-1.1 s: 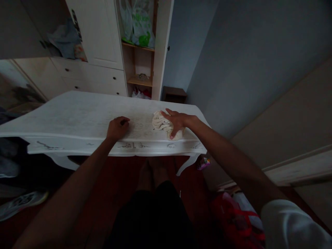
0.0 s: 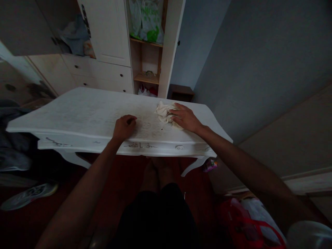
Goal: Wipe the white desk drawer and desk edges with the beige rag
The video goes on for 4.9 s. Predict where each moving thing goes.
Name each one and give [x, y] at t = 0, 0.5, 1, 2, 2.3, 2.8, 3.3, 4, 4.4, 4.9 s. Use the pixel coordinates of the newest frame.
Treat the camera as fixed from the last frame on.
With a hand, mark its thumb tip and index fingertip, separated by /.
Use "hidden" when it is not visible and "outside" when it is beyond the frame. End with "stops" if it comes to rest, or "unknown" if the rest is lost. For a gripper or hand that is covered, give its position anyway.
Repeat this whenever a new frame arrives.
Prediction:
beige rag: [169, 113] [175, 115] [175, 115] [175, 115] [175, 115] [175, 115] [175, 115] [178, 115] [177, 116] [170, 156]
white desk drawer: [179, 147] [179, 147] [180, 149] [187, 161] [187, 171] [188, 181] [187, 186] [185, 185] [184, 184] [187, 183]
left hand: [134, 121]/[136, 119] [135, 121]/[137, 120] [135, 121]/[135, 118] [135, 121]/[135, 118] [135, 121]/[134, 118] [136, 122]/[135, 119] [136, 122]/[136, 119] [186, 117]/[174, 100] [182, 124]/[177, 106] [167, 167]/[174, 151]
right hand: [172, 119]/[169, 113] [177, 155]/[172, 160] [181, 145]/[176, 147] [189, 172]/[182, 178] [191, 187]/[183, 196] [192, 207]/[185, 215] [192, 216]/[185, 226] [192, 216]/[179, 222] [189, 215]/[180, 223] [193, 216]/[181, 217]

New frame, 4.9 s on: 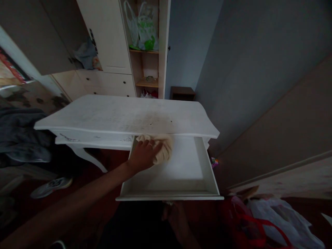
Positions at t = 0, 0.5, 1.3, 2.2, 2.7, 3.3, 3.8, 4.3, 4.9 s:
beige rag: [158, 148] [157, 157] [151, 169] [152, 154] [167, 152] [186, 153] [184, 178] [169, 176] [148, 174]
left hand: [153, 156]/[160, 142] [160, 157]/[151, 155] [157, 181]/[153, 155] [155, 149]/[148, 139] [174, 145]/[163, 138] [197, 155]/[196, 140] [193, 188]/[205, 179] unknown
right hand: [174, 199]/[165, 201] [174, 198]/[168, 199] [173, 199]/[168, 200] [173, 198]/[167, 201] [173, 199]/[166, 204] [172, 199]/[168, 205] [173, 199]/[168, 206] stops

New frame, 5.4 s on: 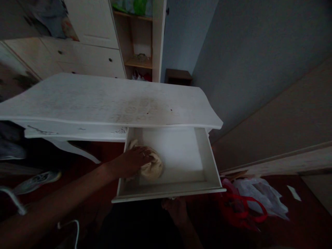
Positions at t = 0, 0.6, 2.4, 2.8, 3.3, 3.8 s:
beige rag: [147, 162] [147, 136] hidden [182, 136] [188, 140] [195, 163]
left hand: [136, 168]/[154, 163] [148, 133]/[150, 129] unknown
right hand: [175, 192]/[168, 200] [175, 192]/[168, 200] [174, 192]/[167, 192] stops

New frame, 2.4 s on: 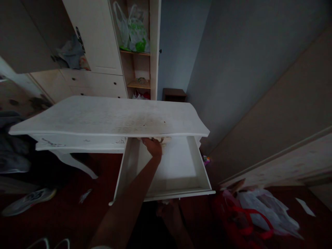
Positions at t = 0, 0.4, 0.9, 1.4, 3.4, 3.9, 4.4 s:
beige rag: hidden [176, 145] [181, 148] [188, 170] [140, 181] [139, 160] [135, 150]
right hand: [169, 199]/[162, 200] [169, 198]/[161, 201] [169, 198]/[162, 203] [169, 198]/[161, 202] [170, 198]/[161, 202] [170, 199]/[162, 203] [171, 200]/[164, 208]

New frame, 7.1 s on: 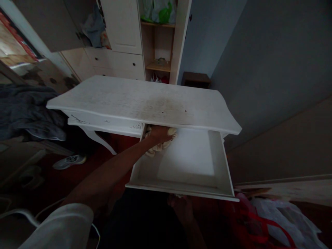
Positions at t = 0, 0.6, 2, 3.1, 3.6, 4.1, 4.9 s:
beige rag: [159, 140] [181, 140] hidden [193, 150] [196, 174] [182, 176] [158, 142]
left hand: [172, 136]/[169, 127] [197, 145]/[197, 139] unknown

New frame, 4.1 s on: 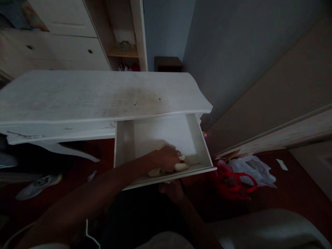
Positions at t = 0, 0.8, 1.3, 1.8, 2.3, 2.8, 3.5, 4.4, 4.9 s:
beige rag: [169, 163] [139, 138] [135, 93] [129, 97] [122, 98] stops
white desk drawer: [160, 151] [167, 150] [167, 152] [165, 151] [162, 149] [159, 150] [160, 131] [159, 123] [151, 121]
left hand: [174, 168]/[180, 165] [136, 136]/[148, 132] [127, 103]/[133, 73] [136, 107]/[126, 80] [98, 101]/[89, 96] [98, 102]/[95, 103] stops

